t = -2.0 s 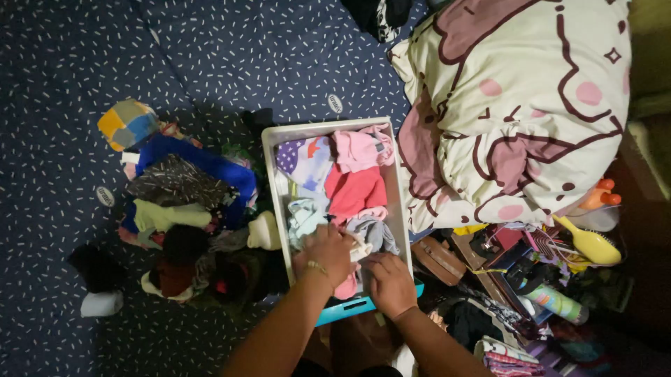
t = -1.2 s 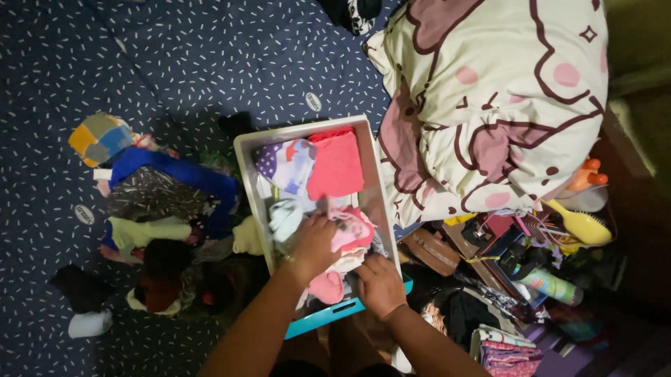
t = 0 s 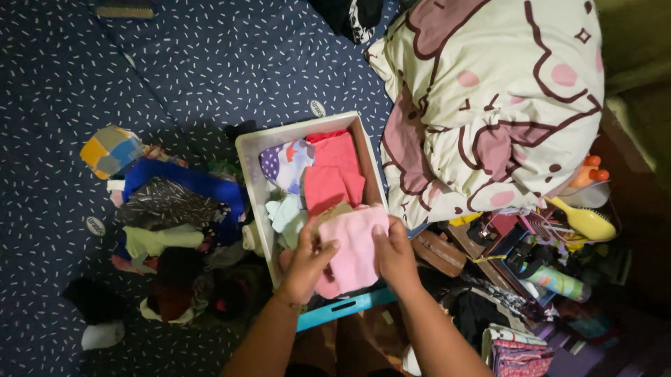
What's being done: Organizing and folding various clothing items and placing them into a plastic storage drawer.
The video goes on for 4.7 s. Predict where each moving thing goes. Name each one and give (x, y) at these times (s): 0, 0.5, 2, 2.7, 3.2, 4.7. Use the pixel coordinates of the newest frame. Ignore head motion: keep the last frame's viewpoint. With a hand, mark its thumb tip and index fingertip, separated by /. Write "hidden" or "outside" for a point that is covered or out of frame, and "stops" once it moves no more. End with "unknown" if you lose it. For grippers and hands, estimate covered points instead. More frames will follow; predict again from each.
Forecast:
light pink folded cloth: (353, 247) (342, 232) (394, 212) (357, 190) (337, 160) hidden
coral red folded cloth: (333, 187) (333, 187) (333, 187) (357, 260) (348, 211) (343, 141)
purple and white patterned underwear: (286, 164) (286, 164) (285, 224) (304, 236) (323, 248) (323, 248)
mint green underwear: (285, 217) (285, 217) (285, 217) (285, 217) (285, 217) (328, 194)
left hand: (340, 245)/(317, 216) (322, 213)/(322, 204) (289, 226)/(285, 210) (351, 267)/(350, 240) (338, 234)/(334, 218) (287, 189)/(300, 187)
right hand: (377, 227)/(375, 221) (351, 263)/(347, 232) (416, 228)/(404, 215) (383, 201)/(368, 191) (374, 193)/(382, 174) (362, 220)/(373, 193)

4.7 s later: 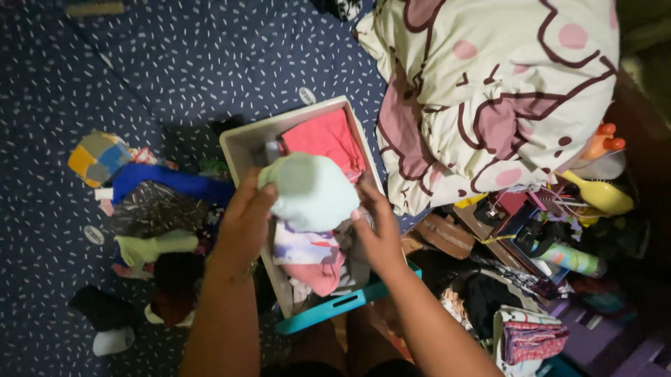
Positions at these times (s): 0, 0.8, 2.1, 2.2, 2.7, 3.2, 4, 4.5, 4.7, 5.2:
mint green underwear: (311, 192) (328, 183) (315, 174) stops
lavender grey folded cloth: (359, 264) (359, 264) (352, 242) (343, 229) (327, 233) (307, 147) (307, 130) stops
salmon pink underwear: (317, 275) (317, 275) (317, 275) (317, 275) (317, 275) (319, 252) (313, 219) (333, 214) (327, 220) (315, 243)
left hand: (269, 188)/(284, 186) (314, 163)/(297, 149) (331, 222)/(321, 200) (313, 219)/(313, 198) (292, 220)/(303, 205) (318, 244)/(307, 238) (287, 241)/(276, 204) (306, 225)/(302, 200) (295, 215)/(301, 205) (284, 231)/(284, 244)
right hand: (353, 215)/(363, 186) (346, 186)/(369, 135) (391, 223)/(396, 200) (379, 227)/(367, 225) (350, 230)/(344, 219) (330, 164)/(335, 152) (359, 200)/(329, 200) (368, 217)/(357, 181) (357, 204)/(354, 204) (344, 209)/(333, 187)

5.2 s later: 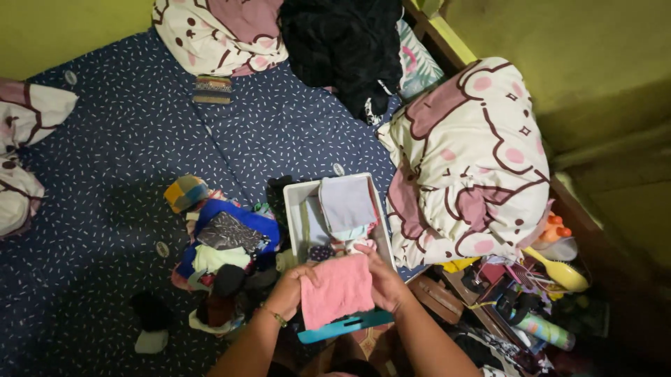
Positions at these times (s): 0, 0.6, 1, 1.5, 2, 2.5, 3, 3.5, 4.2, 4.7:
salmon pink underwear: (338, 289) (301, 204) (305, 213) (293, 226) stops
pale pink underwear: hidden hidden (359, 255) (359, 255) (359, 255) (359, 255) (367, 288) (329, 274) (324, 268) (315, 275)
left hand: (313, 278)/(313, 288) (280, 313)/(292, 288) (277, 316)/(290, 293) (282, 308)/(296, 288) (292, 313)/(302, 297) (318, 326)/(325, 315) (337, 303)/(338, 293) (327, 272)/(325, 264) (280, 265)/(280, 244) (265, 271)/(264, 265)
right hand: (364, 263)/(356, 247) (297, 200)/(303, 208) (302, 223)/(308, 216) (327, 220)/(338, 193) (355, 303)/(364, 302) (348, 302)/(351, 297) (370, 285)/(382, 272) (363, 276)/(349, 269) (367, 264)/(359, 240) (364, 270)/(356, 266)

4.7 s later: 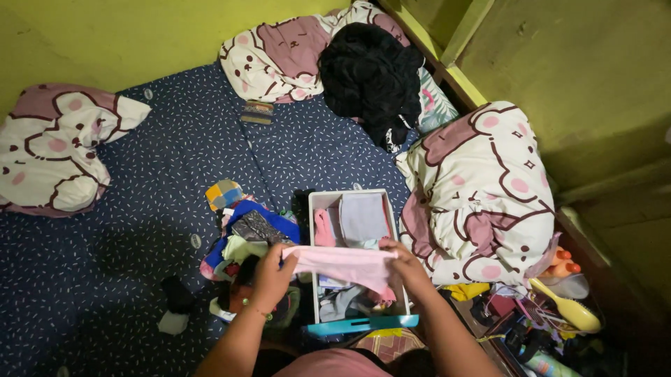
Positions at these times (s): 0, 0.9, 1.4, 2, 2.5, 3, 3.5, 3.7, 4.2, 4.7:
pale pink underwear: (341, 265) (333, 220) (334, 222) (325, 227) (325, 227) (325, 227) hidden hidden hidden hidden
pale yellow-green striped underwear: (243, 249) (243, 249) (255, 258) (277, 269) (314, 280) (368, 232) (326, 224) (330, 234) (327, 232) (318, 233)
left hand: (297, 257)/(295, 252) (240, 283)/(252, 283) (262, 273)/(240, 250) (261, 294)/(264, 283) (296, 292)/(302, 276) (325, 273)/(317, 249) (317, 302)/(314, 278) (324, 289)/(318, 263) (340, 242)/(343, 235) (331, 253)/(335, 242)
right hand: (385, 266)/(378, 263) (336, 234)/(338, 222) (331, 228)/(335, 227) (299, 281)/(300, 271) (337, 291)/(334, 278) (365, 253)/(374, 246) (318, 210)/(313, 219) (335, 220)/(337, 234) (354, 239)/(357, 218) (344, 238)/(351, 214)

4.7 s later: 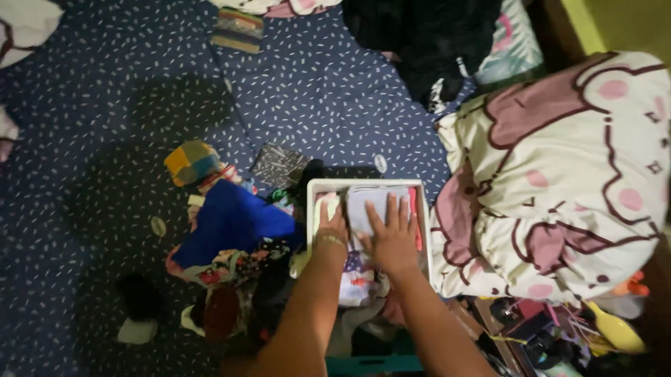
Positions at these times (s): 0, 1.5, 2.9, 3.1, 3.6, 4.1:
pale yellow-green striped underwear: (326, 209) (345, 248) stops
royal blue underwear: (231, 222) (219, 344) (306, 329) (367, 329) (369, 322) (371, 323)
left hand: (341, 235)/(345, 218) (165, 341)/(143, 344) (240, 334)/(273, 281) (313, 314)/(341, 288) (328, 334)/(337, 321) (352, 312)/(353, 287)
right hand: (361, 232)/(373, 200) (280, 315)/(284, 296) (381, 321)/(380, 326) (387, 300)/(388, 267) (399, 339)/(386, 322) (390, 315)/(399, 270)

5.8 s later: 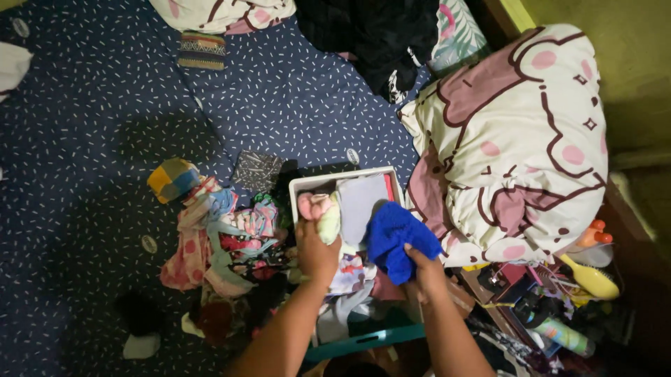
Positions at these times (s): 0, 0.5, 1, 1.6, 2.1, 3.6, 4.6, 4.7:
salmon pink underwear: (306, 205) hidden hidden (329, 214) hidden hidden hidden hidden
pale pink underwear: (320, 204) hidden hidden (348, 209) (323, 181) hidden hidden hidden
pale yellow-green striped underwear: (329, 221) (230, 307) (244, 315) (330, 255) (339, 204) (328, 198) (326, 217) (326, 217)
royal blue underwear: (401, 241) (309, 221) (317, 211) (313, 189) (313, 189) hidden hidden hidden
left hand: (337, 231)/(317, 212) (227, 324)/(214, 311) (241, 332)/(245, 318) (319, 265)/(312, 244) (331, 212)/(314, 201) (341, 205)/(333, 192) (296, 228)/(294, 225) (232, 240)/(229, 241)
right hand: (403, 244)/(412, 239) (333, 230)/(342, 205) (328, 231)/(323, 206) (354, 223)/(354, 203) (364, 225)/(365, 195) (362, 220)/(363, 195) (350, 242)/(350, 195) (350, 244)/(351, 197)

